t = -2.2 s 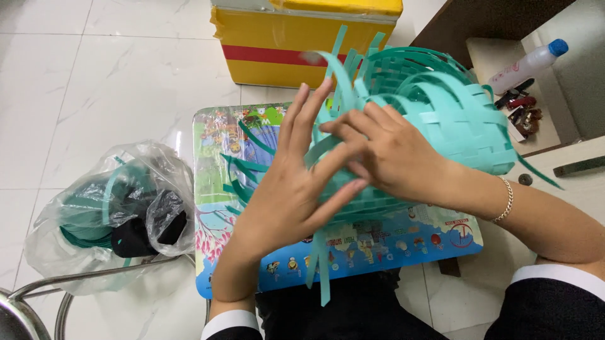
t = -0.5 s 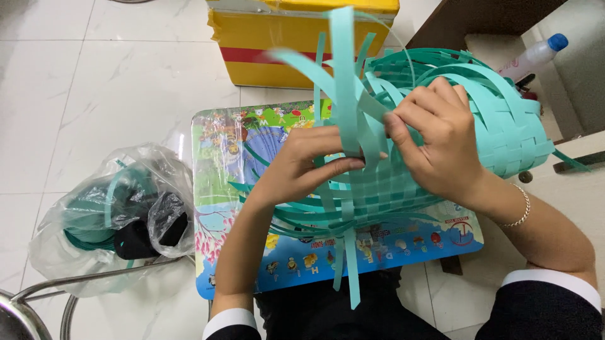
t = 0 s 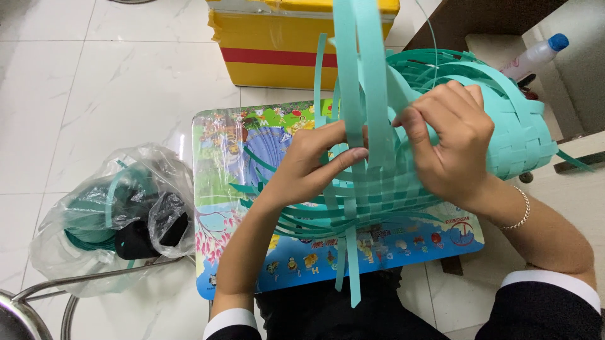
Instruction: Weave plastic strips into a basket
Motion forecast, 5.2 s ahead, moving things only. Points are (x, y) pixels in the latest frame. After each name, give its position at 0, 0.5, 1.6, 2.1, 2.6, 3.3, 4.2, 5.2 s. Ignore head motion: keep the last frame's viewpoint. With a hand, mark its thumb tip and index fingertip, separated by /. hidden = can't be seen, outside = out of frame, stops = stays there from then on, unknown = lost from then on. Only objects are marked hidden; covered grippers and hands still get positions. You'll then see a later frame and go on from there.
teal woven plastic basket: (397, 151) (399, 151) (404, 154) (374, 150) (378, 147) (398, 154) (401, 157) (400, 149)
left hand: (364, 151)/(367, 150) (357, 147)/(364, 139) (324, 178)/(338, 102) (286, 136)/(285, 140) (318, 156)/(301, 148) (352, 192)/(322, 171) (351, 195)/(316, 182) (356, 184)/(319, 163)
right hand: (408, 108)/(403, 128) (376, 147)/(378, 142) (453, 158)/(469, 106) (422, 111)/(439, 91) (432, 102)/(450, 92) (458, 127)/(487, 113) (557, 87)/(504, 92) (481, 101)/(489, 74)

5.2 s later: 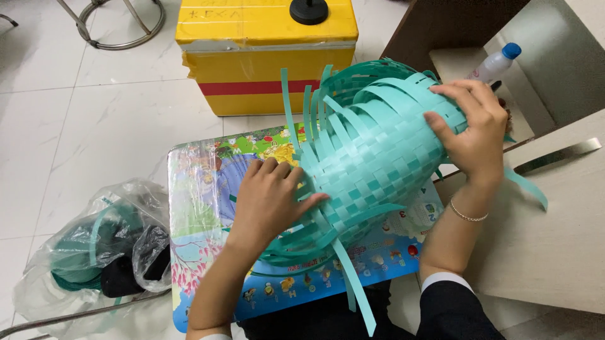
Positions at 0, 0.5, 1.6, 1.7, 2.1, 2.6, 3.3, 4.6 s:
teal woven plastic basket: (364, 162) (367, 158) (346, 151) (346, 151) (348, 151) (348, 151) (350, 151) (352, 156)
left hand: (329, 198)/(294, 182) (324, 198)/(294, 181) (279, 162)/(262, 145) (278, 162)/(265, 144) (289, 185)/(273, 140) (291, 192)/(272, 149) (295, 188)/(278, 140) (295, 188)/(280, 152)
right hand: (426, 114)/(433, 89) (425, 106)/(434, 92) (404, 118)/(424, 110) (396, 120)/(419, 113) (400, 105)/(410, 106) (403, 104)/(413, 113) (403, 105)/(416, 108) (411, 110)/(427, 118)

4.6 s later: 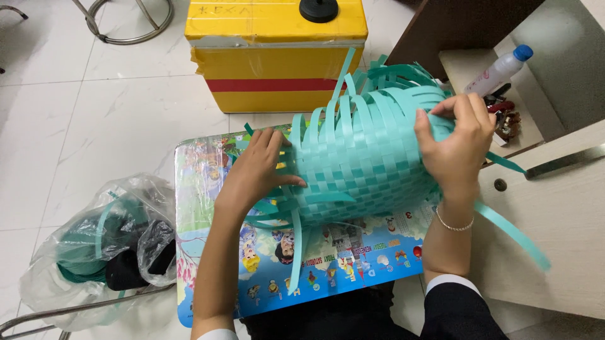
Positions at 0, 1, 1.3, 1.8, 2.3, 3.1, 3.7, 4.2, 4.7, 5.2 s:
teal woven plastic basket: (359, 156) (365, 159) (364, 159) (361, 160) (355, 159) (359, 159) (363, 156) (368, 150) stops
left hand: (300, 187)/(286, 150) (294, 196)/(288, 162) (295, 196)/(289, 162) (300, 198)/(290, 168) (312, 200)/(293, 162) (337, 208)/(327, 160) (335, 200)/(321, 155) (332, 196)/(326, 156) (324, 190)/(325, 153) (324, 191)/(321, 153)
right hand: (421, 111)/(436, 119) (422, 131)/(415, 136) (416, 129)/(418, 148) (368, 200)/(385, 149) (371, 198)/(382, 156) (371, 193)/(385, 154) (427, 154)/(429, 138) (455, 162)/(440, 146) (441, 185)/(430, 169) (529, 171)/(517, 143)

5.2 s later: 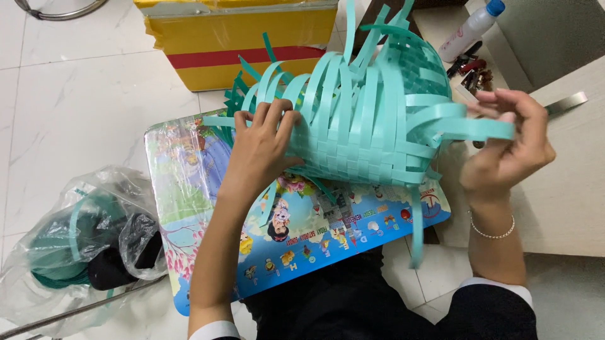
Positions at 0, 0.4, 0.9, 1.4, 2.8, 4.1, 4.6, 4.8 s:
teal woven plastic basket: (345, 115) (346, 116) (334, 119) (328, 122) (320, 116) (339, 104) (337, 105) (334, 105)
left hand: (301, 163)/(293, 122) (299, 166)/(292, 126) (293, 161)/(285, 131) (363, 139)/(366, 130) (352, 127)/(354, 131) (347, 138)/(351, 124) (358, 133)/(349, 129) (363, 131)/(359, 140)
right hand: (509, 118)/(495, 91) (523, 85)/(500, 98) (475, 115)/(453, 108) (411, 109)/(401, 108) (377, 126)/(361, 125) (369, 136)/(375, 122) (372, 123)/(384, 82) (368, 118)/(377, 95)

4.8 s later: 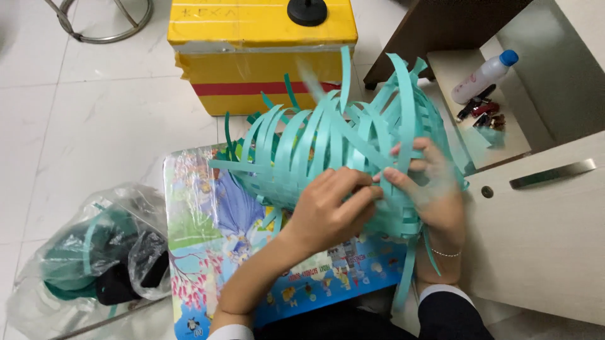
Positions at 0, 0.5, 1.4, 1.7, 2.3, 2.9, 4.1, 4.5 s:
teal woven plastic basket: (350, 156) (354, 165) (335, 169) (338, 171) (340, 168) (342, 174) (340, 180) (342, 181)
left hand: (377, 187)/(373, 196) (375, 179)/(364, 182) (335, 210)/(335, 205) (353, 195)/(351, 175) (360, 190)/(356, 191) (352, 172)/(358, 178) (327, 196)/(335, 186) (356, 183)/(341, 176)
right hand: (383, 169)/(393, 147) (394, 177)/(403, 182) (359, 192)/(356, 176) (377, 189)/(383, 180) (389, 174)/(389, 175) (381, 183)/(378, 187) (364, 183)/(360, 170) (370, 182)/(365, 182)

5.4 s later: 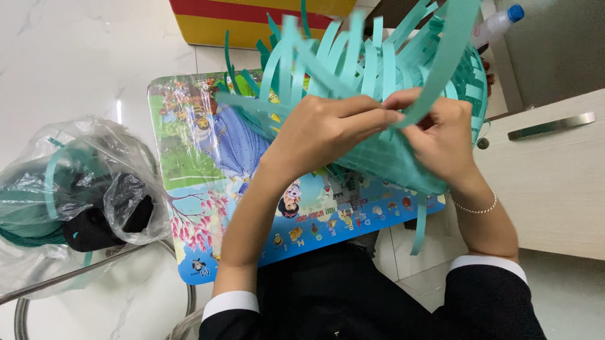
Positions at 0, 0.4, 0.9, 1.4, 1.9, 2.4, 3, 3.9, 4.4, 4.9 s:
teal woven plastic basket: (373, 106) (371, 104) (365, 102) (373, 105) (375, 106) (386, 105) (381, 98) (387, 98) (382, 100) (383, 102)
left hand: (384, 118)/(390, 124) (383, 93)/(382, 103) (381, 112)/(388, 110) (330, 163)/(331, 162) (346, 117)/(343, 128) (363, 122)/(358, 116) (360, 123)/(365, 125) (366, 124)/(373, 129) (362, 107)/(365, 110) (369, 97)/(374, 96)
right hand: (385, 109)/(388, 105) (395, 123)/(387, 127) (362, 146)/(373, 143) (370, 129)/(379, 124) (380, 125)/(387, 121) (389, 107)/(398, 107) (393, 110)/(392, 100) (394, 99)/(403, 100) (385, 108)/(387, 100) (389, 138)/(390, 127)

